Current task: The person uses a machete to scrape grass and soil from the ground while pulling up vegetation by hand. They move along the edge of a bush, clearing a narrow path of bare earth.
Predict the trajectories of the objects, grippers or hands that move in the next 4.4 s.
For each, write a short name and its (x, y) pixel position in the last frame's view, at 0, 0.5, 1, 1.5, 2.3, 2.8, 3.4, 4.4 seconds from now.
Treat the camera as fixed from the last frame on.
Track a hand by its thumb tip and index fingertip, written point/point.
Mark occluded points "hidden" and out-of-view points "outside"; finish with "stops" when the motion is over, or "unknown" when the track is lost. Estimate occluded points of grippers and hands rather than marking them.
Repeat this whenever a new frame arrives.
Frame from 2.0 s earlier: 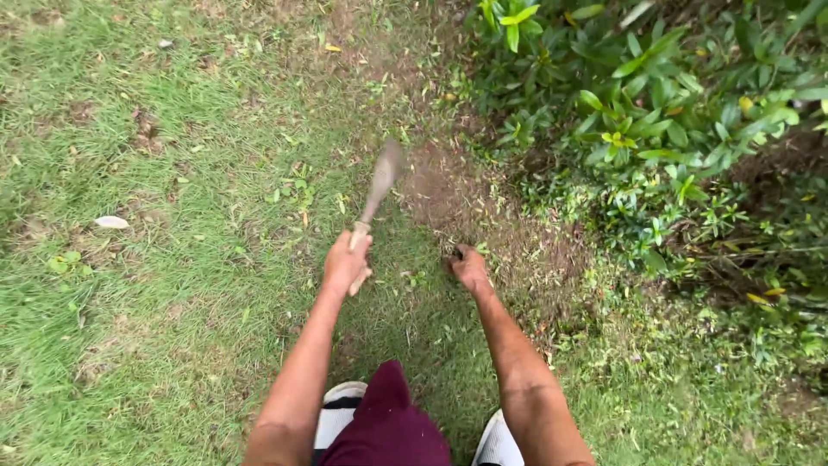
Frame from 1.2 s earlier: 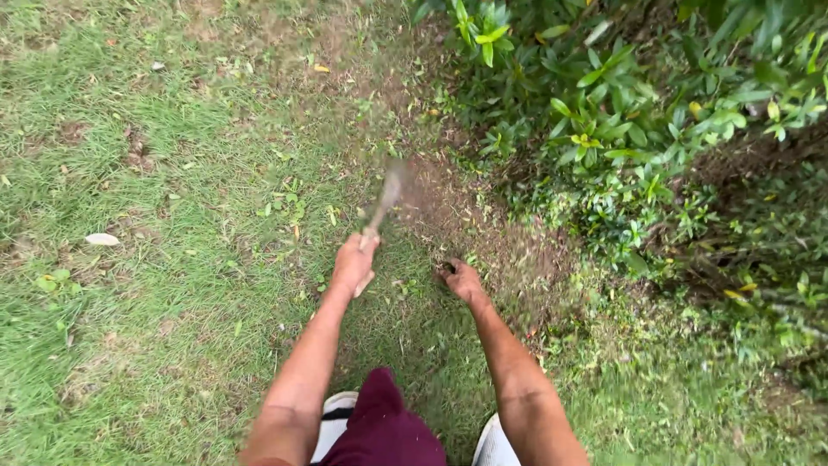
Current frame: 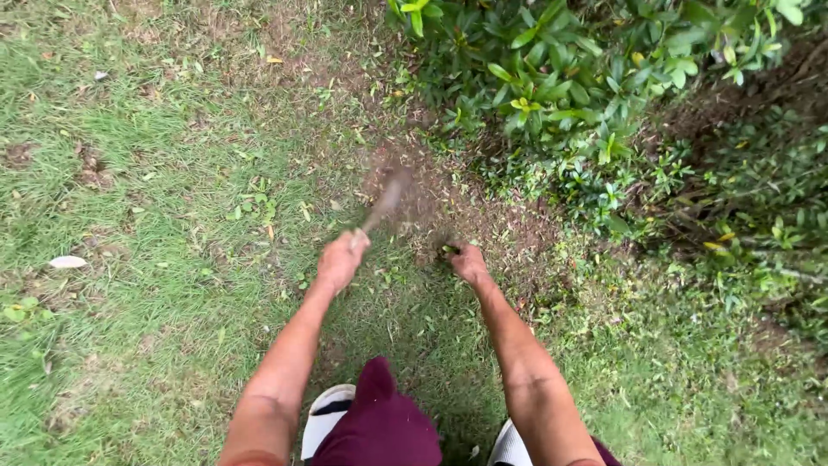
machete with wooden handle: (373, 220) (353, 200) (377, 212) (396, 234) (377, 207) (392, 238) (399, 289) (398, 198)
left hand: (369, 238)/(362, 249) (362, 218)/(360, 232) (380, 227)/(378, 240) (393, 243)/(388, 256) (382, 219)/(384, 227) (392, 246)/(390, 259) (397, 307)/(387, 307) (404, 207)/(393, 220)
right hand: (447, 257)/(444, 246) (444, 255)/(443, 247) (449, 257)/(448, 249) (447, 256)/(446, 248) (458, 255)/(459, 247) (468, 248)/(468, 242) (469, 249)/(471, 244) (504, 251)/(506, 245)

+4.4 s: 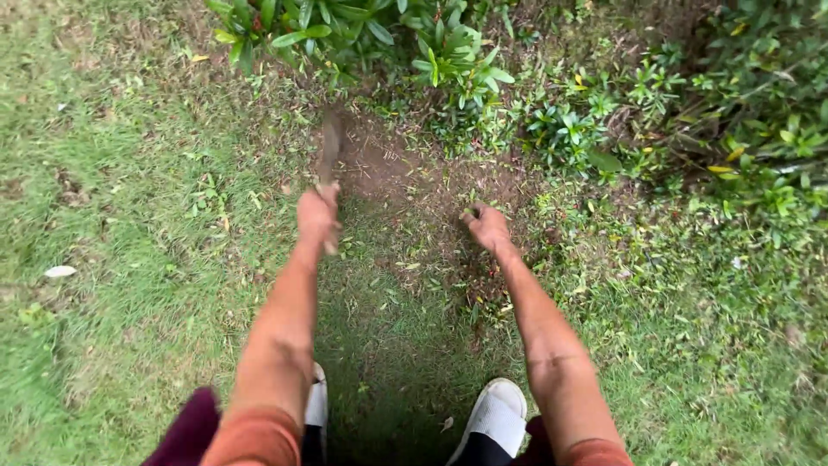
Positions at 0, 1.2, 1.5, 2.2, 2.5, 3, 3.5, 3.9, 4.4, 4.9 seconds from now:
machete with wooden handle: (327, 175) (391, 249) (407, 240) (345, 188) (425, 238) (430, 224) (418, 226) (440, 229) (404, 224) (416, 261)
left hand: (333, 183)/(330, 199) (394, 266)/(394, 271) (408, 251)/(402, 260) (358, 206)/(344, 212) (404, 258)/(394, 258) (424, 235)/(418, 241) (417, 236)/(413, 245) (434, 250)/(423, 249) (405, 254)/(404, 259) (410, 288)/(399, 288)
right hand: (463, 215)/(467, 208) (450, 194)/(451, 177) (430, 176)/(432, 162) (473, 221)/(466, 221) (471, 191)/(479, 183) (461, 222)/(453, 215) (477, 207)/(481, 199) (466, 193)/(472, 168) (516, 266)/(497, 259) (452, 242)/(457, 207)

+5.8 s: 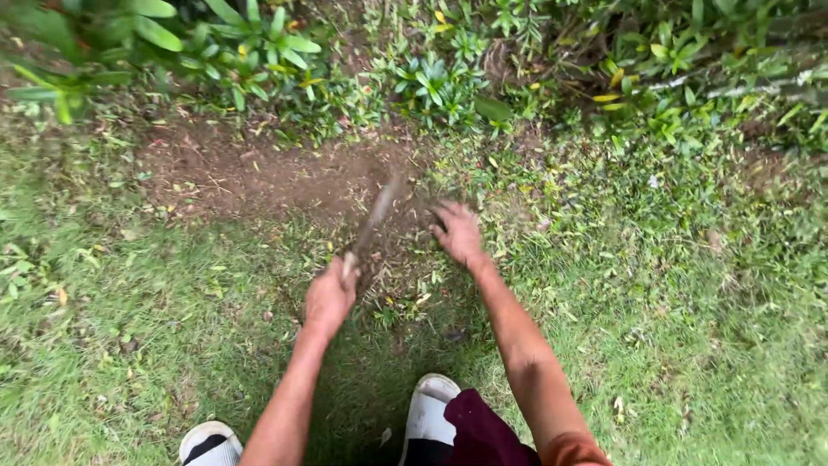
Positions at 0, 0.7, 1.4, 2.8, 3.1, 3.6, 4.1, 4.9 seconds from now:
machete with wooden handle: (361, 241) (362, 256) (393, 297) (387, 269) (405, 247) (405, 242) (410, 239) (403, 259)
left hand: (352, 273)/(345, 270) (360, 305)/(359, 288) (380, 322)/(383, 325) (380, 295)/(381, 298) (403, 265)/(401, 273) (401, 262)/(405, 269) (391, 264)/(398, 268) (401, 279)/(402, 294)
right hand: (430, 227)/(431, 204) (404, 232)/(407, 200) (466, 213)/(462, 205) (463, 209)/(461, 208) (457, 206)/(454, 201) (453, 199)/(447, 192) (461, 205)/(457, 205) (463, 225)/(461, 221)

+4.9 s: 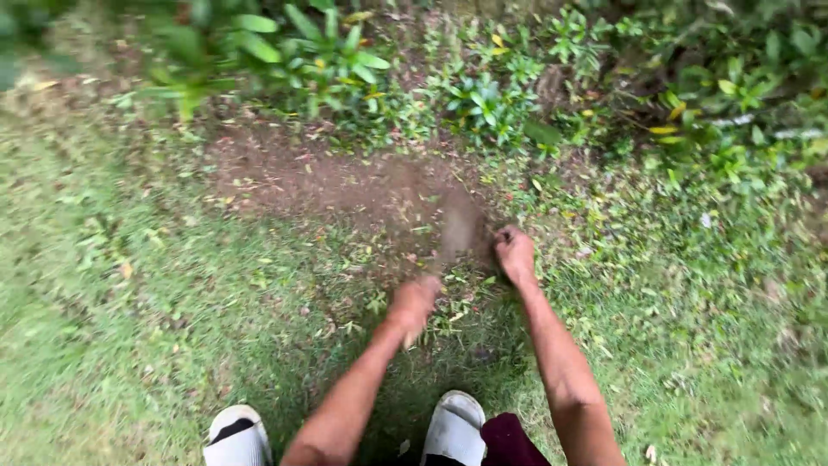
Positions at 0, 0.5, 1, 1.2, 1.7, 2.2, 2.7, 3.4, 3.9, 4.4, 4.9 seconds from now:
machete with wooden handle: (437, 265) (456, 269) (442, 271) (432, 290) (405, 282) (406, 264) (416, 262) (397, 293) (422, 288) (458, 274) (458, 281)
left hand: (434, 284)/(433, 299) (442, 271)/(442, 278) (426, 286)/(415, 283) (408, 315)/(401, 314) (399, 304)/(399, 304) (403, 280)/(407, 291) (419, 287)/(422, 303) (373, 322)/(378, 308) (399, 314)/(407, 303) (431, 313)/(443, 284) (438, 297)/(438, 291)
right hand: (500, 238)/(498, 233) (510, 245)/(505, 241) (515, 269)/(510, 263) (517, 236)/(518, 232) (513, 264)/(506, 256) (525, 263)/(519, 258) (535, 252)/(533, 241) (564, 260)/(563, 254) (557, 235)/(554, 225) (511, 232)/(506, 226) (576, 247)/(583, 241)

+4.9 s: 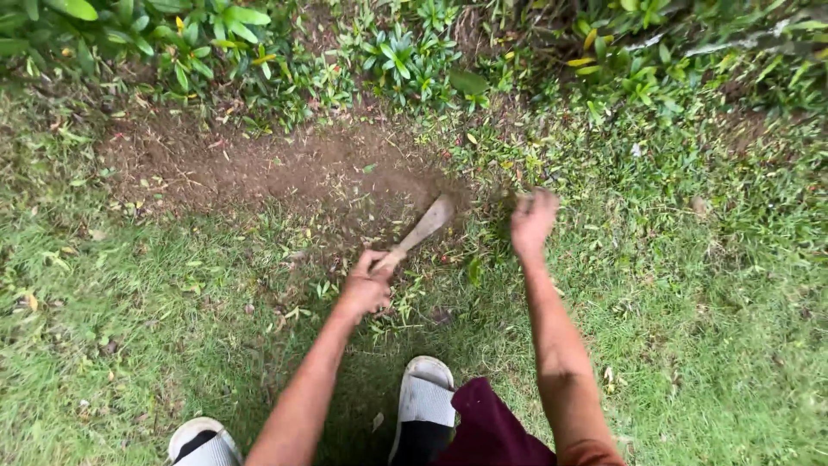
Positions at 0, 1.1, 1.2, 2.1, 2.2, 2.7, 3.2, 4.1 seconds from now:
machete with wooden handle: (405, 246) (371, 234) (402, 242) (382, 257) (377, 255) (419, 261) (438, 235) (438, 206)
left hand: (387, 265)/(386, 259) (347, 277)/(358, 250) (390, 259)/(393, 249) (361, 290)/(364, 273) (354, 282)/(360, 269) (404, 291)/(402, 276) (399, 274)/(427, 248) (428, 242)/(426, 227)
right hand: (520, 194)/(527, 186) (555, 224)/(554, 212) (532, 213)/(532, 203) (537, 195)/(539, 190) (552, 200)/(553, 197) (456, 188)/(483, 154) (494, 227)/(489, 220) (492, 203)/(501, 190)

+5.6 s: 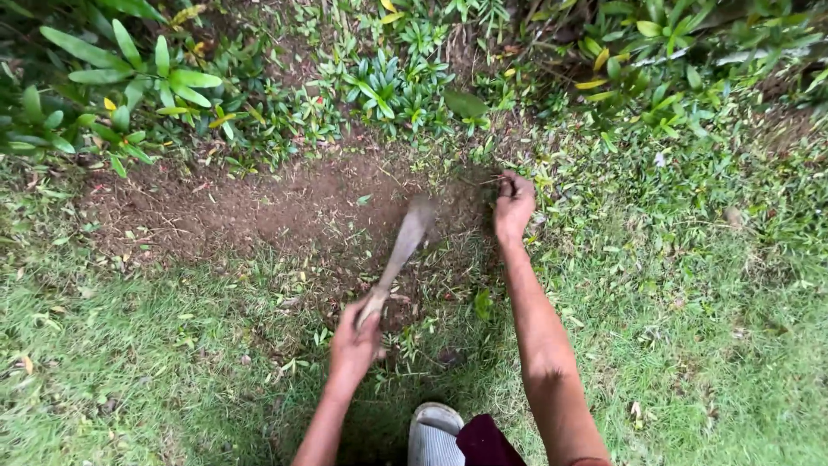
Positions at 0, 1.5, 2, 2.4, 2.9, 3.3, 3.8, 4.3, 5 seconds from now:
machete with wooden handle: (389, 274) (378, 266) (398, 251) (418, 247) (388, 216) (376, 230) (378, 261) (425, 228) (433, 236)
left hand: (376, 319)/(376, 299) (364, 303)/(368, 290) (367, 289)/(380, 258) (400, 272)/(402, 265) (379, 241)/(382, 237) (357, 255)/(363, 246) (362, 298)/(370, 275) (404, 263)/(410, 244) (413, 253)/(416, 246)
right hand: (506, 183)/(504, 176) (480, 167)/(475, 155) (461, 188)/(454, 179) (470, 254)/(457, 249) (429, 169)/(447, 148) (454, 155)/(452, 149) (483, 252)/(476, 251) (510, 183)/(511, 175) (493, 251)/(479, 249)

